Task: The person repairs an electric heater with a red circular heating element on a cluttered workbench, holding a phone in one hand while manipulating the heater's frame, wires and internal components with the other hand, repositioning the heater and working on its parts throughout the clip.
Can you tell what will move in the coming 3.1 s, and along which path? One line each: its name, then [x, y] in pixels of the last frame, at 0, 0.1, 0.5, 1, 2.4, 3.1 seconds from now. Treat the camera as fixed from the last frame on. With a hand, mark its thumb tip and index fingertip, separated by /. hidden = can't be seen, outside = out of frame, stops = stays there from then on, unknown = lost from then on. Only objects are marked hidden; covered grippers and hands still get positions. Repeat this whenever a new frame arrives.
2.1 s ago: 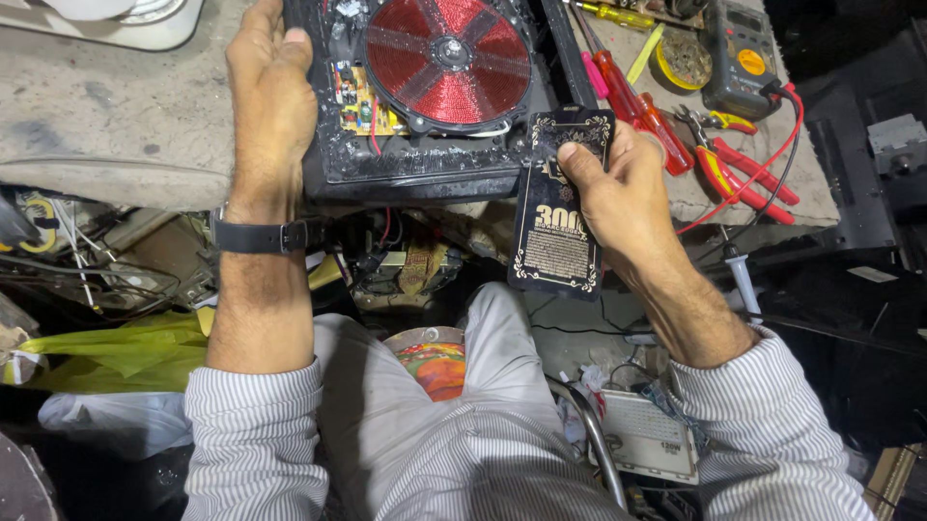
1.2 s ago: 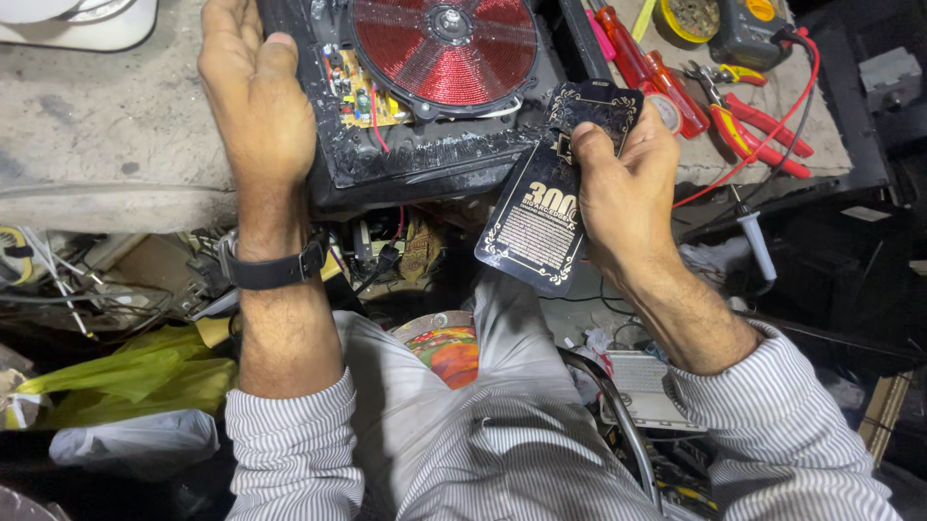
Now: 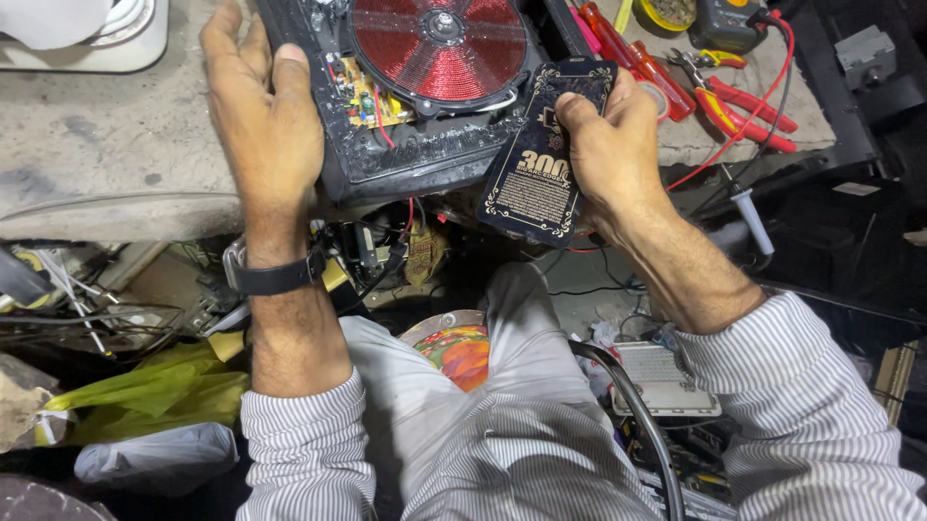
black phone-shaped card with gold print: [547, 153] [546, 161] [531, 169] [528, 181] [554, 112] [607, 182]
left hand: [285, 57]/[235, 3] [287, 54]/[241, 2] [286, 60]/[248, 3] [288, 73]/[231, 14] [301, 61]/[226, 10] [311, 0]/[296, 19]
right hand: [563, 95]/[561, 71] [556, 108]/[553, 80] [539, 109]/[535, 91] [535, 125]/[528, 110] [533, 64]/[524, 49] [630, 131]/[644, 98]

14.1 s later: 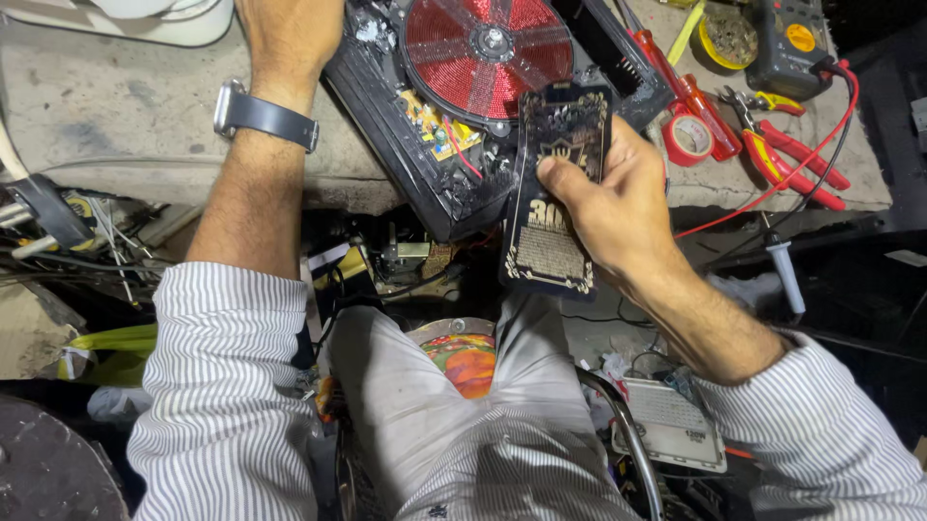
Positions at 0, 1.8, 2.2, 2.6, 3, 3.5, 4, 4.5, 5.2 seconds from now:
black electric heater with red circular coil: hidden [496, 46] [515, 39] stops
black phone-shaped card with gold print: [558, 191] [662, 153] [639, 165] [644, 174] [647, 168] [651, 163] [650, 161] [649, 169] [645, 176]
right hand: [543, 161]/[542, 136] [646, 130]/[648, 105] [636, 141]/[640, 124] [644, 151]/[644, 131] [644, 147]/[647, 129] [648, 144]/[651, 122] [648, 141]/[651, 116] [662, 134]/[657, 106] [653, 148]/[647, 123]

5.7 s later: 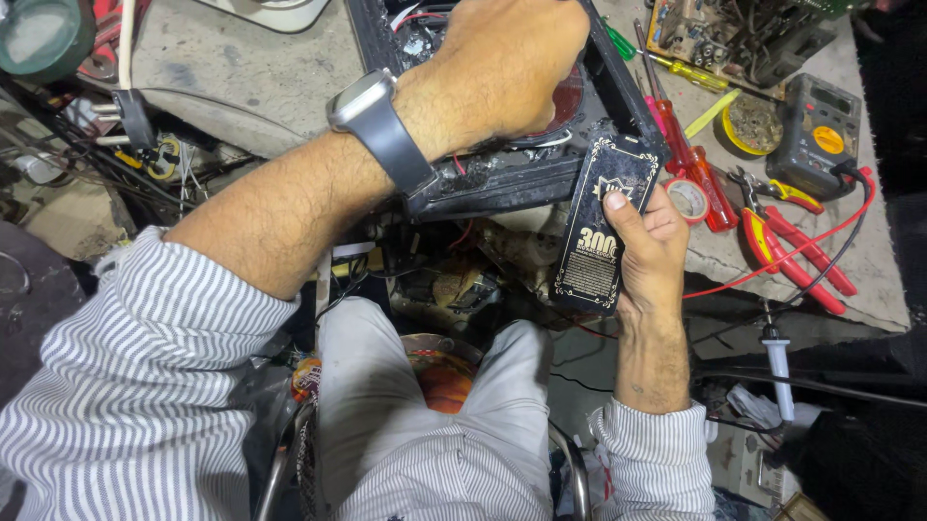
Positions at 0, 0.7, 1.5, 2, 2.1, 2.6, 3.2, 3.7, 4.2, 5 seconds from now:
black phone-shaped card with gold print: [605, 223] [615, 215] [514, 233] [511, 225] [508, 226] [511, 218] [509, 220] [509, 228] [518, 225] [548, 233]
left hand: [530, 99]/[547, 66] [589, 28]/outside [351, 140]/[335, 115] unknown
right hand: [612, 195]/[613, 173] [631, 185]/[628, 164] [506, 204]/[525, 153] [489, 198]/[499, 156] [483, 197]/[498, 156] [487, 189]/[495, 141] [487, 194]/[500, 141] [487, 196]/[506, 154] [498, 199]/[515, 153] [525, 207]/[534, 160]

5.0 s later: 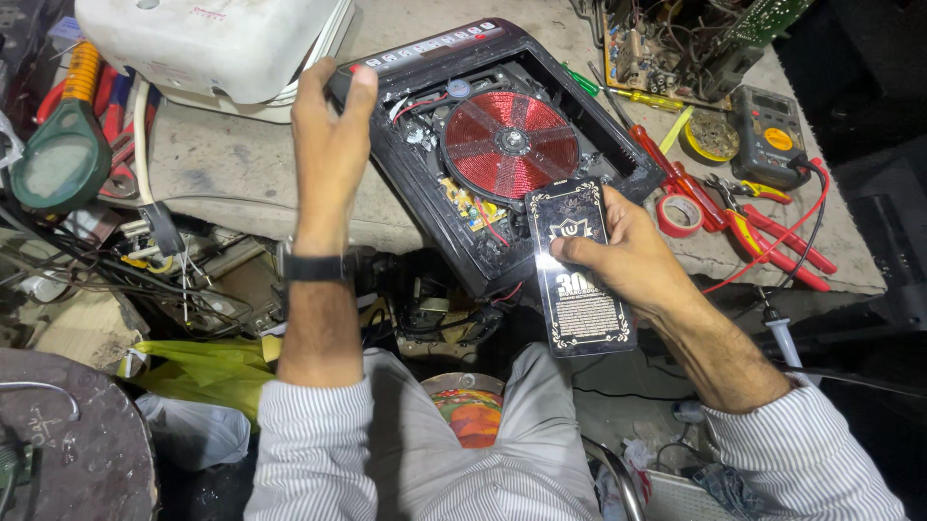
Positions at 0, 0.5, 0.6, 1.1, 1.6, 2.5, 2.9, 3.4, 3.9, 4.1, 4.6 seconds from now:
black phone-shaped card with gold print: [579, 266] [583, 271] [582, 273] [579, 271] [586, 264] [551, 258] [572, 291] [587, 314] [579, 325] [572, 328] [584, 323]
left hand: [364, 71]/[336, 56] [477, 307]/[476, 298] [476, 301]/[490, 298] [492, 289]/[498, 285] [490, 293]/[398, 223] [460, 271]/[399, 189] [460, 278]/[395, 195] stops
right hand: [556, 247]/[554, 204] [561, 251]/[566, 213] [564, 253]/[567, 212] [556, 253]/[562, 209] [553, 253]/[543, 203] [532, 239]/[527, 217] [544, 271]/[546, 219] [553, 290]/[545, 229] [529, 249]/[534, 245] [528, 250]/[533, 246] [528, 248]/[524, 241]

